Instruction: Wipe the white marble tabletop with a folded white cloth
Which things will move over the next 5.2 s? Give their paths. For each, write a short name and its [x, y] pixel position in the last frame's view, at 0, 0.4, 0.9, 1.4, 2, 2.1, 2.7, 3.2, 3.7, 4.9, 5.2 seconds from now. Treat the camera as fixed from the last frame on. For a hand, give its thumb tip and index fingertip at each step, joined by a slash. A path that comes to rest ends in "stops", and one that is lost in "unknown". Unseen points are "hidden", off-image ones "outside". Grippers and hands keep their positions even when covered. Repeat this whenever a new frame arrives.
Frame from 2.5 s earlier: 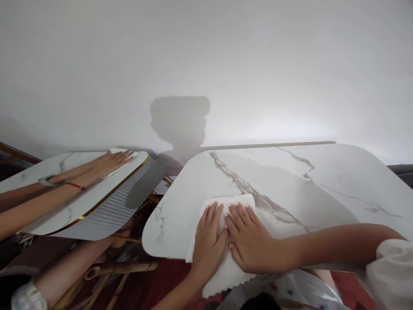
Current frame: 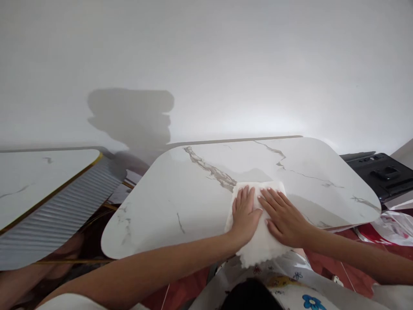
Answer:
white cloth: [261, 220] [284, 197] [256, 155] [272, 149] [291, 197] [294, 204] [307, 178] [286, 151] [302, 152] [331, 161] [303, 146]
left hand: [255, 209]/[255, 187] [281, 186]/[277, 172] [253, 149]/[254, 143] [272, 144]/[271, 140] [290, 190]/[289, 174] [295, 198]/[295, 181] [308, 171]/[305, 160] [288, 145]/[285, 139] [306, 147]/[303, 140] [335, 157]/[333, 149] [307, 143]/[306, 137]
right hand: [268, 219]/[257, 198] [288, 194]/[280, 178] [259, 156]/[254, 147] [276, 150]/[272, 142] [294, 200]/[290, 179] [299, 209]/[296, 186] [310, 178]/[304, 163] [289, 150]/[285, 141] [306, 152]/[302, 143] [334, 161]/[329, 150] [306, 147]/[303, 139]

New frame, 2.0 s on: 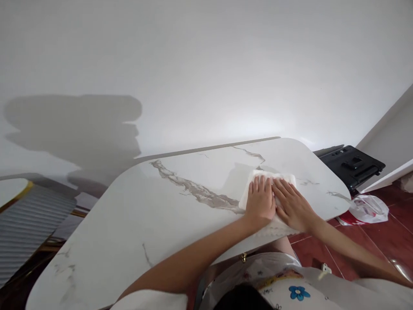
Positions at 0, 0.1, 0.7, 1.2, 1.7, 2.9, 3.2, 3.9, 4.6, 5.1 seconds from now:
white cloth: [272, 201] [276, 209] [286, 179] [266, 153] [281, 153] [308, 159] [282, 147] [245, 186] [240, 196] [238, 194]
left hand: [271, 194]/[269, 178] [276, 202]/[275, 184] [287, 172]/[283, 161] [267, 148]/[264, 142] [284, 148]/[281, 141] [310, 155]/[308, 147] [284, 144]/[283, 138] [224, 177]/[226, 179] [218, 185]/[217, 185] [222, 176]/[221, 175]
right hand: [275, 204]/[270, 184] [281, 213]/[275, 190] [290, 178]/[283, 164] [268, 153]/[264, 144] [285, 153]/[280, 144] [310, 159]/[305, 149] [284, 147]/[281, 140] [253, 168]/[257, 168] [235, 165]/[234, 168] [229, 173]/[225, 165]

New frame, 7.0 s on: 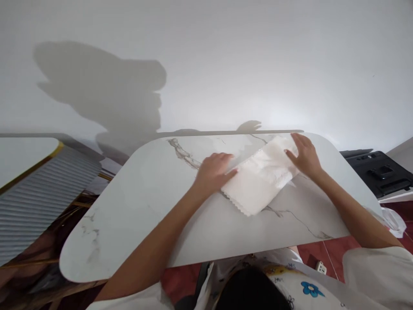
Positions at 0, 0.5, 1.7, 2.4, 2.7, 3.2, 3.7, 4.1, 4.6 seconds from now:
white cloth: [261, 174] [267, 170] [264, 172] [264, 174] [269, 176] [266, 178] [253, 181] [255, 190] [251, 191]
left hand: [242, 173]/[238, 168] [265, 194]/[268, 171] [252, 184]/[255, 169] [248, 217]/[245, 226] [275, 192]/[282, 182] [281, 188]/[288, 174] [245, 130]/[253, 146] [272, 169]/[280, 156] [267, 170]/[273, 162]
right hand: [285, 153]/[288, 137] [285, 165]/[286, 153] [289, 133]/[293, 136] [305, 146]/[310, 145] [283, 169]/[280, 153] [309, 153]/[313, 149] [259, 196]/[250, 194] [270, 204]/[253, 192] [282, 191]/[268, 180]

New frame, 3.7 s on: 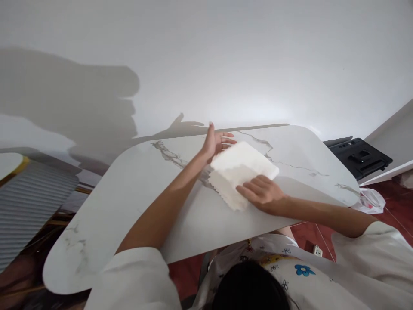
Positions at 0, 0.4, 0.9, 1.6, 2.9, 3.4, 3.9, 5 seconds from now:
white cloth: [241, 173] [244, 181] [241, 183] [234, 180] [229, 197] [197, 222] [105, 223] [145, 153]
left hand: [229, 126]/[239, 141] [259, 160]/[265, 148] [254, 162]/[260, 154] [229, 162]/[228, 161] [226, 190]/[226, 173] [192, 224]/[186, 198] [95, 228]/[103, 200] [138, 152]/[144, 142]
right hand: [248, 186]/[239, 186] [258, 192]/[242, 183] [270, 180]/[256, 171] [246, 193]/[232, 186] [245, 191]/[236, 189] [205, 224]/[202, 200] [96, 228]/[105, 198] [138, 152]/[144, 140]

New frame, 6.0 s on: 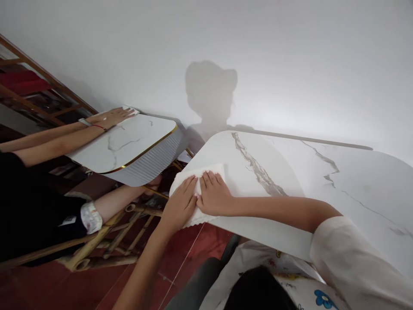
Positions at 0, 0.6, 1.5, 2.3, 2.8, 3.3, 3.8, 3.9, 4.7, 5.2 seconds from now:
white cloth: [197, 194] [227, 154] [234, 140] [214, 192] [238, 195] [246, 155] [258, 139] [264, 141] [245, 182] [259, 214]
left hand: [195, 194]/[199, 176] [225, 149]/[229, 141] [232, 135]/[237, 130] [212, 187]/[216, 172] [237, 190]/[238, 175] [245, 149]/[247, 141] [257, 136]/[260, 130] [263, 137]/[266, 130] [243, 179]/[247, 166] [258, 208]/[262, 188]
right hand: [196, 196]/[201, 176] [227, 153]/[230, 142] [233, 138]/[237, 130] [212, 193]/[218, 174] [239, 197]/[240, 178] [247, 153]/[248, 141] [259, 139]/[260, 130] [265, 140]/[267, 131] [245, 185]/[247, 168] [262, 217]/[261, 193]

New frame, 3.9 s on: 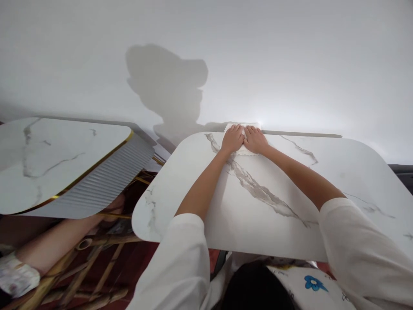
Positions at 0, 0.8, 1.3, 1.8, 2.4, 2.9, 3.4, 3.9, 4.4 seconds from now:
white cloth: [243, 139] [227, 189] [247, 221] [256, 164] [258, 141] [273, 147] [267, 184] [271, 226] [305, 220]
left hand: [241, 135]/[244, 127] [225, 186]/[228, 170] [245, 215]/[247, 192] [256, 161]/[256, 149] [257, 138]/[257, 129] [272, 144]/[273, 135] [267, 181]/[268, 166] [270, 223]/[273, 197] [304, 213]/[306, 190]
right hand: [244, 138]/[245, 128] [228, 193]/[228, 173] [251, 225]/[247, 199] [258, 165]/[257, 151] [260, 141]/[259, 130] [274, 148]/[275, 136] [271, 188]/[271, 169] [278, 232]/[271, 204] [310, 222]/[304, 196]

